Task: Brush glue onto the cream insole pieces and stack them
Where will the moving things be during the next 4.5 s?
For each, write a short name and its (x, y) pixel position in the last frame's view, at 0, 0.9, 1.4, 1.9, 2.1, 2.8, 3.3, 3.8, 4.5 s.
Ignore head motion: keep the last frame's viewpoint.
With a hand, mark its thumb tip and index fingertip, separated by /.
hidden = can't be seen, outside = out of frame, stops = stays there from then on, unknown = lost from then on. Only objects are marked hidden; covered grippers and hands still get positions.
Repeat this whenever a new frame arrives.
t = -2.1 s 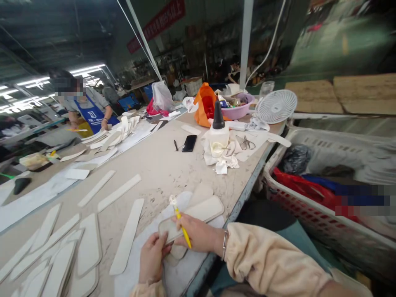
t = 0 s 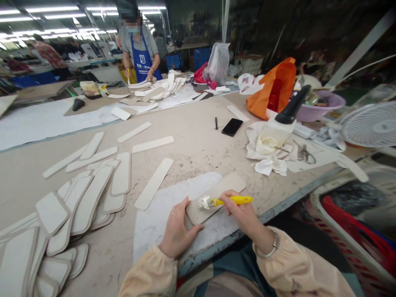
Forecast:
yellow glue brush: (226, 200) (233, 204) (235, 197) (225, 195) (216, 203) (239, 195) (249, 190) (220, 228) (248, 194)
right hand: (224, 197)/(222, 202) (227, 203)/(227, 203) (232, 191)/(230, 198) (221, 192)/(220, 198) (215, 197)/(214, 203) (235, 195)/(234, 194) (246, 184)/(243, 190) (215, 227)/(215, 228) (240, 196)/(236, 192)

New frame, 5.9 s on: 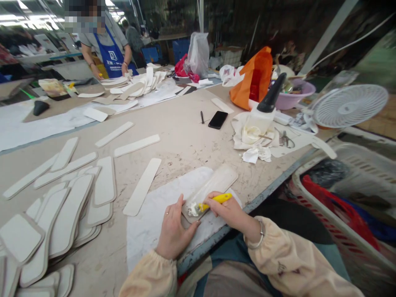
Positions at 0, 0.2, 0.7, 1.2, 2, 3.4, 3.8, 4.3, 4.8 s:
yellow glue brush: (210, 203) (239, 181) (252, 174) (234, 191) (259, 180) (258, 173) (256, 170) (241, 174) (238, 174)
beige insole base piece: (210, 192) (208, 194) (209, 193) (210, 193) (213, 193) (223, 199) (223, 199) (223, 199) (217, 194)
thin cream insole strip: hidden hidden hidden hidden hidden (196, 187) (217, 192) (211, 192) (211, 193)
left hand: (195, 221)/(182, 196) (195, 220)/(183, 196) (195, 219)/(183, 196) (195, 219)/(184, 197) (195, 222)/(186, 200) (170, 204)/(173, 207) (195, 204)/(193, 206) (189, 206)/(186, 206) (187, 206)/(184, 203)
right hand: (209, 199)/(209, 206) (234, 176)/(232, 182) (249, 170)/(244, 174) (232, 189)/(227, 196) (252, 178)/(247, 180) (253, 175)/(249, 171) (244, 169)/(250, 170) (234, 175)/(236, 176) (232, 177)/(233, 178)

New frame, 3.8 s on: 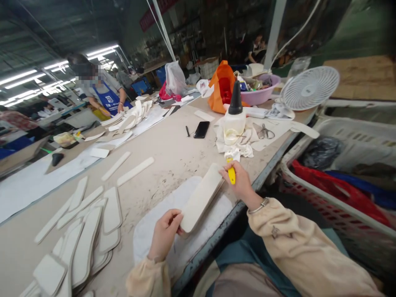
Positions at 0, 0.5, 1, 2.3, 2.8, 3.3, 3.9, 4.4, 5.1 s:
yellow glue brush: (231, 170) (223, 176) (222, 176) (205, 191) (224, 175) (229, 172) (238, 174) (237, 174) (242, 168)
beige insole base piece: (206, 204) (206, 204) (199, 201) (199, 200) (196, 199) (189, 190) (200, 186) (197, 187) (209, 197)
thin cream insole strip: (201, 198) (200, 199) (201, 200) (199, 202) (195, 201) (185, 190) (196, 183) (196, 184) (203, 196)
left hand: (183, 214)/(183, 216) (183, 217)/(181, 217) (181, 217)/(180, 215) (184, 219)/(181, 216) (182, 216)/(176, 218) (161, 187)/(158, 186) (162, 187)/(166, 183) (164, 189)/(161, 182) (192, 213)/(191, 207)
right hand: (220, 172)/(227, 171) (217, 179)/(219, 179) (218, 180)/(219, 181) (200, 206)/(203, 199) (219, 180)/(219, 178) (218, 179)/(226, 174) (227, 174)/(234, 175) (227, 175)/(234, 175) (230, 170)/(238, 169)

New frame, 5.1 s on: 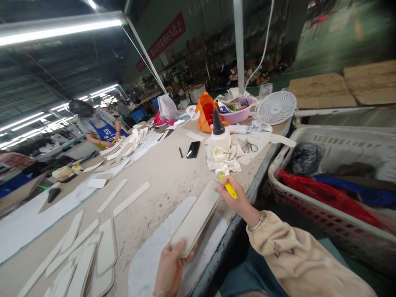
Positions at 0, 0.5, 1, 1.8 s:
yellow glue brush: (228, 186) (217, 191) (187, 227) (207, 200)
beige insole base piece: (196, 219) (195, 225) (196, 223) (191, 231)
thin cream insole strip: (195, 218) (194, 224) (196, 221) (191, 230)
left hand: (186, 238)/(186, 231) (186, 248)/(184, 247) (186, 247)/(183, 252) (187, 248)/(183, 253)
right hand: (217, 189)/(225, 187) (212, 195)/(214, 193) (186, 248)/(187, 238) (203, 210)/(204, 203)

